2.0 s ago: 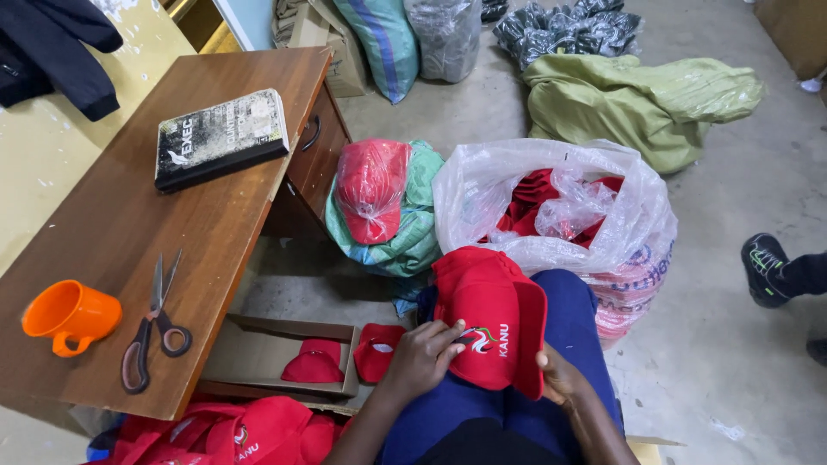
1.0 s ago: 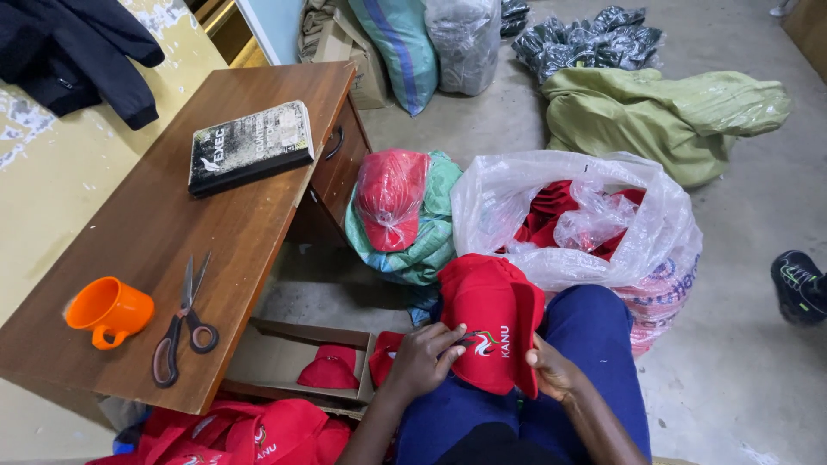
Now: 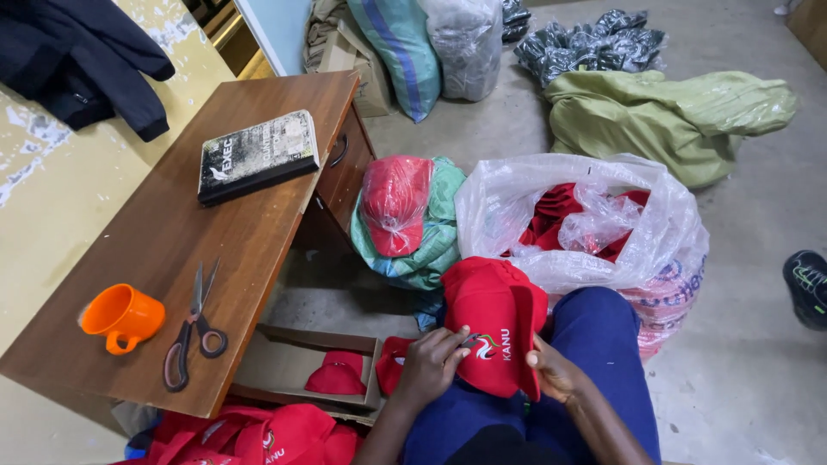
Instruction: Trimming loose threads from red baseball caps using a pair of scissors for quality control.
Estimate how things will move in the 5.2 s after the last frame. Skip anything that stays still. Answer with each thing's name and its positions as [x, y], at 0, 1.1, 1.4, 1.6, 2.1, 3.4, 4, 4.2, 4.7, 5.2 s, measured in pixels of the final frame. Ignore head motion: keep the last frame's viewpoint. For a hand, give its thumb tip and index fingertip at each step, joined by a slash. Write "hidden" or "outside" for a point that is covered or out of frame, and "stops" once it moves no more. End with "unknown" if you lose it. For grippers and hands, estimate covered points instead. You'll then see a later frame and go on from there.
small thread snips: [468, 342] [480, 350] [478, 349] [477, 348] [473, 346] [482, 351] stops
left hand: [466, 349]/[469, 329] [475, 356]/[482, 341] [474, 358]/[479, 340] [471, 356]/[479, 339] [471, 360]/[474, 335] [487, 363]/[490, 349] [484, 361]/[490, 346] [489, 362]/[487, 341] stops
right hand: [528, 357]/[497, 321] [522, 349]/[496, 327] [523, 349]/[496, 325] [519, 353]/[493, 327] [528, 345]/[492, 326] [519, 336]/[499, 331] [523, 339]/[498, 326] [528, 342]/[497, 326] [525, 343]/[499, 330] [521, 344]/[499, 329]

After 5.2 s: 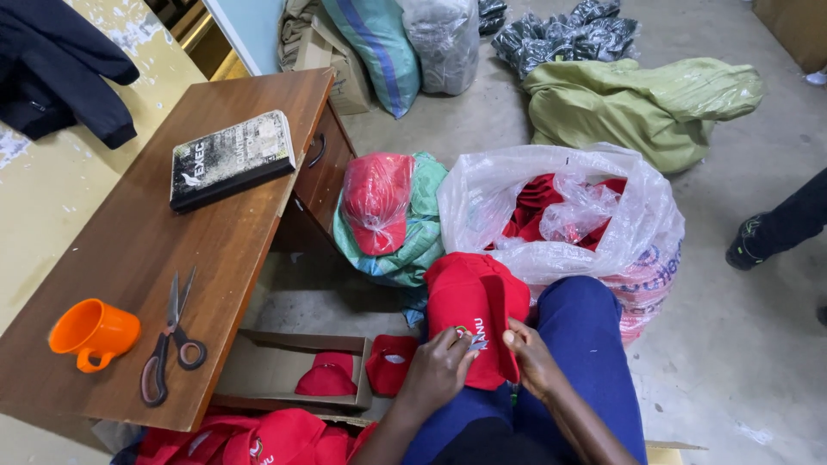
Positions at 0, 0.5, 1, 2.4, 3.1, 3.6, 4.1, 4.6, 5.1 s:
red KANU baseball cap: [474, 331] [474, 331] [471, 333] [471, 334] [463, 328] [466, 331] [464, 321] [442, 326] [281, 457]
red KANU baseball cap: [464, 265] [464, 265] [464, 265] [464, 265] [464, 265] [464, 265] [464, 265] [461, 294] [429, 333]
small thread snips: [473, 344] [471, 341] [467, 339] [466, 337] [456, 396] [426, 336] [414, 315] [399, 319] hidden
left hand: [475, 351]/[471, 340] [468, 350]/[473, 336] [470, 354]/[466, 334] [466, 346]/[466, 329] [462, 399]/[485, 392] [430, 330]/[437, 313] [428, 313]/[425, 294] [408, 311]/[409, 303] [302, 396]/[308, 405]
right hand: [505, 335]/[483, 321] [503, 336]/[480, 323] [508, 338]/[480, 318] [502, 342]/[478, 320] [505, 347]/[476, 320] [508, 348]/[477, 319] [499, 336]/[506, 291] [514, 312]/[501, 295] [505, 328]/[499, 306]

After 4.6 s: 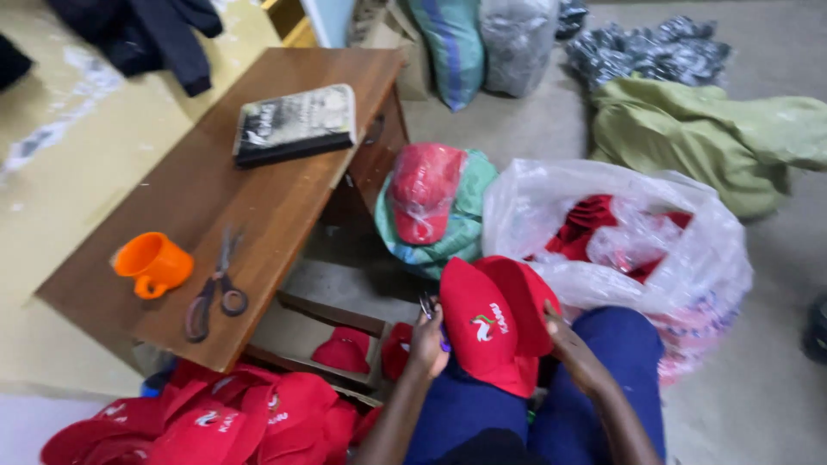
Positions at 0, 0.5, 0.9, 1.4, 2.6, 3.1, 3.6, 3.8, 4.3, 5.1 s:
red KANU baseball cap: [481, 325] [305, 417] [303, 435] [254, 454] [282, 408] stops
red KANU baseball cap: [527, 297] [475, 333] [466, 325] [454, 316] [486, 344] [461, 357] [473, 371] [479, 378] [493, 379] [512, 336]
small thread snips: [429, 310] hidden hidden hidden hidden hidden [470, 322] [469, 319] [476, 331] [430, 295]
left hand: [440, 305]/[442, 297] [325, 365]/[329, 375] [280, 390]/[280, 392] [278, 389]/[278, 392] [422, 308]/[429, 306] [456, 313]/[461, 295] [473, 328]/[468, 328] [475, 325]/[467, 329] [474, 340]/[478, 333] [439, 294]/[447, 300]
right hand: [550, 327]/[537, 307] [536, 341]/[533, 318] [540, 339]/[534, 324] [540, 334]/[533, 326] [500, 341]/[519, 306] [493, 373]/[514, 317] [536, 342]/[524, 320] [531, 343]/[526, 321] [528, 341]/[526, 345] [579, 354]/[538, 337]

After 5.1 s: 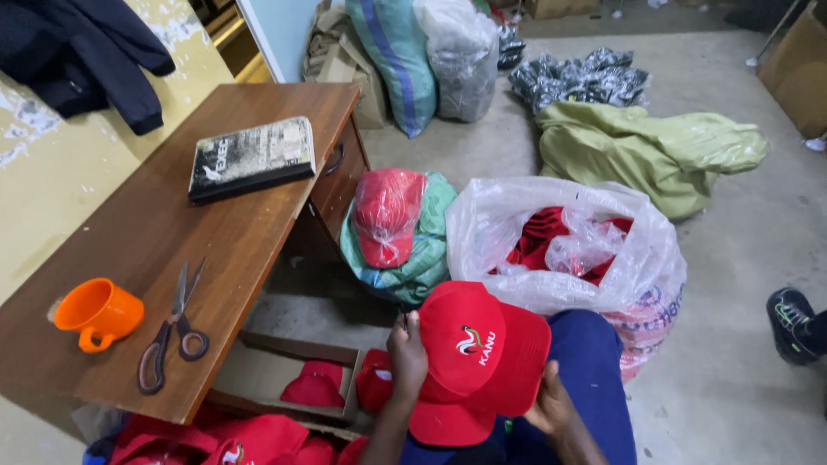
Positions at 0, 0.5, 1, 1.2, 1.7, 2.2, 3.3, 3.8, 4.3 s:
red KANU baseball cap: [481, 344] [477, 349] [467, 363] [469, 365] [466, 373] stops
small thread snips: [402, 316] [421, 334] [442, 358] [442, 367] [436, 374] [440, 372] [442, 372] [448, 379] [457, 382]
left hand: [410, 314]/[419, 320] [420, 338]/[422, 328] [441, 367]/[440, 332] [441, 379]/[442, 349] [435, 382]/[443, 362] [439, 379]/[445, 359] [442, 379]/[447, 359] [447, 388]/[448, 362] [453, 391]/[458, 370]
right hand: [549, 361]/[509, 349] [519, 353]/[486, 339] [496, 359]/[467, 357] [512, 371]/[481, 351] [518, 385]/[476, 360] [514, 383]/[474, 356] [516, 389]/[475, 359] [503, 379]/[468, 350] [505, 376]/[471, 348]

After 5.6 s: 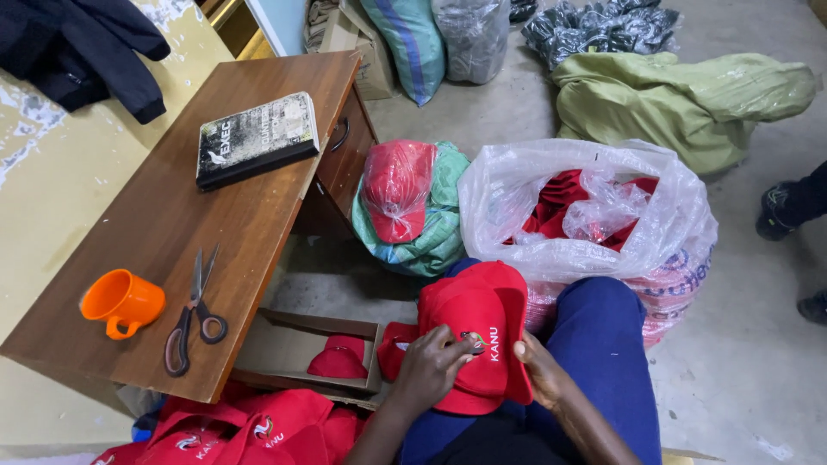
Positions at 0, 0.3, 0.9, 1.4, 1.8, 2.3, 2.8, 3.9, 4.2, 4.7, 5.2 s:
right hand: [515, 346]/[483, 320] [517, 343]/[485, 320] [520, 340]/[499, 328] [524, 350]/[497, 319] [520, 354]/[499, 317] [517, 356]/[499, 317] [516, 357]/[498, 315] [522, 345]/[498, 322] stops

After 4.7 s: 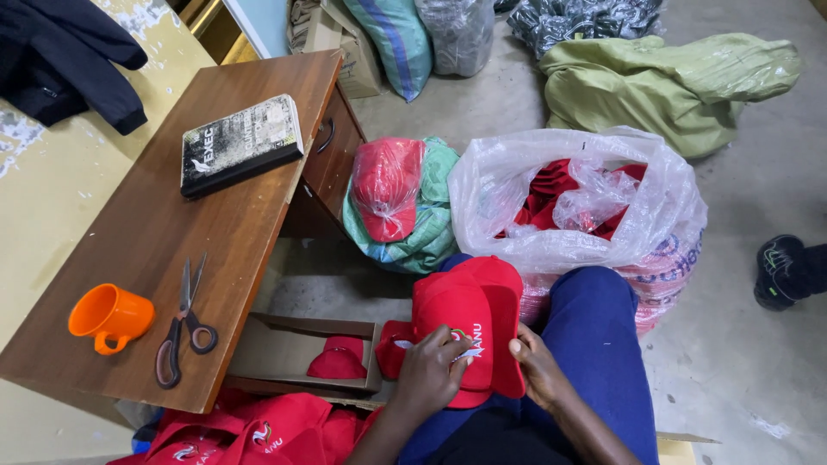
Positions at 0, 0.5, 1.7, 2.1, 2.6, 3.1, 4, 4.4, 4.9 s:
red KANU baseball cap: [470, 335] [470, 336] [472, 335] [473, 331] [471, 330] [471, 331] [469, 330] [476, 330] [453, 337]
small thread snips: [470, 353] [471, 350] [469, 343] [470, 357] [475, 352] [473, 350] [472, 345] [434, 350] [352, 336]
left hand: [467, 357]/[471, 343] [471, 357]/[472, 346] [457, 354]/[475, 335] [465, 363]/[469, 345] [474, 360]/[472, 344] [476, 361]/[472, 347] [470, 358]/[473, 337] [457, 346]/[439, 316] [358, 326]/[371, 313]
right hand: [512, 342]/[492, 321] [510, 345]/[489, 321] [517, 339]/[489, 316] [518, 343]/[487, 320] [516, 341]/[486, 324] [512, 344]/[485, 324] [514, 341]/[486, 321] [529, 344]/[507, 319] [512, 365]/[500, 337]

